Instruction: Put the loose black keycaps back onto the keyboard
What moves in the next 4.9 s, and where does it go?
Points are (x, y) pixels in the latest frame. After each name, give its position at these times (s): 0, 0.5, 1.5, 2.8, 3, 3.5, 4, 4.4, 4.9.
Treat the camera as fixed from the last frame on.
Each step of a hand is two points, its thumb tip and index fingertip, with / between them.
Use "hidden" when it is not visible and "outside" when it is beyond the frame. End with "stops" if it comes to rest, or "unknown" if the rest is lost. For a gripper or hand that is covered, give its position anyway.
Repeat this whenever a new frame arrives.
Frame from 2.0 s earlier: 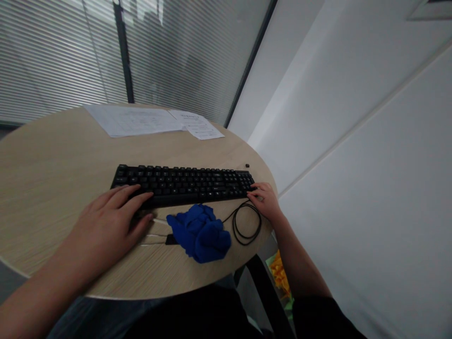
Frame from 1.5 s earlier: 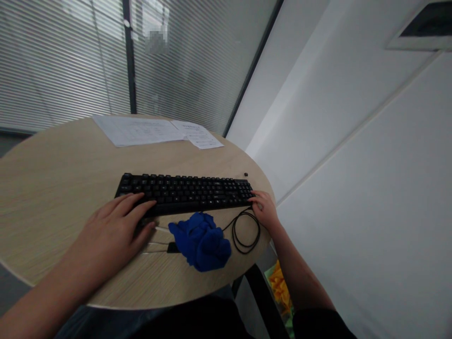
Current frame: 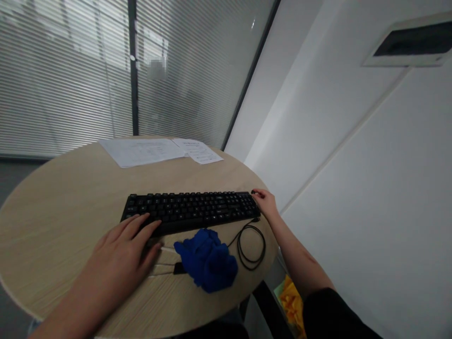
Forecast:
small black keycap: (253, 192) (262, 201) hidden hidden hidden hidden hidden hidden hidden
blue cloth: (208, 260) (208, 260) (208, 260) (208, 260) (208, 260) (208, 260) (210, 246) (224, 194) (178, 180)
left hand: (159, 242)/(159, 223) (162, 241)/(157, 221) (161, 242)/(157, 222) (158, 239)/(157, 221) (158, 239)/(158, 226) (157, 240)/(159, 228) (111, 228)/(124, 223) (172, 262)/(174, 257) (170, 262)/(171, 261)
right hand: (254, 193)/(253, 190) (260, 204)/(259, 200) (256, 212)/(254, 210) (257, 215)/(253, 211) (258, 216)/(254, 212) (219, 253)/(211, 246) (215, 232)/(203, 229) (235, 172)/(231, 172) (181, 145)/(185, 153)

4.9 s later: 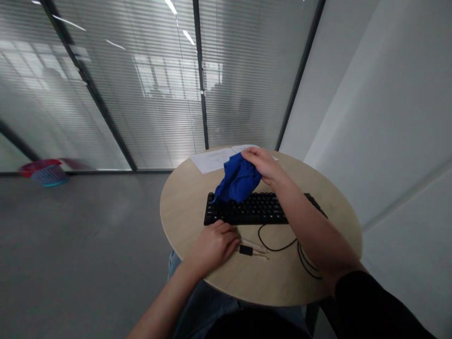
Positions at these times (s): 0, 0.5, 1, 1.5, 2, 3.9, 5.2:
blue cloth: (238, 178) (234, 186) (245, 166) (242, 184) (237, 187) (264, 170) (251, 209)
left hand: (237, 240)/(238, 239) (226, 181)/(223, 182) (231, 139)/(230, 144) (240, 141)/(240, 144) (197, 174)/(203, 181) (206, 176)/(210, 187) (202, 183)/(202, 187)
right hand: (239, 150)/(242, 156) (236, 158)/(239, 163) (254, 144)/(255, 147) (235, 163)/(234, 161) (222, 149)/(222, 157) (261, 107)/(253, 111) (216, 195)/(214, 194)

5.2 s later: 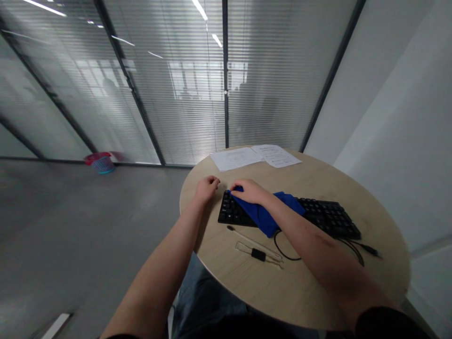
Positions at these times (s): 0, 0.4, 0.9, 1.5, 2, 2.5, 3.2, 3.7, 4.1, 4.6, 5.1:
left hand: (219, 180)/(220, 184) (223, 190)/(226, 191) (220, 195)/(225, 188) (222, 193)/(224, 184) (221, 193)/(224, 183) (223, 192)/(224, 184) (222, 191)/(225, 186) (225, 192)/(229, 192) (227, 196)/(230, 193) stops
right hand: (232, 193)/(230, 192) (231, 189)/(227, 190) (231, 192)/(225, 191) (231, 193)/(225, 193) (233, 194)/(223, 195) (230, 193)/(230, 195) (253, 189)/(248, 191) (239, 193)/(236, 192) (242, 192)/(236, 192) (243, 191)/(236, 193) (240, 195)/(236, 196)

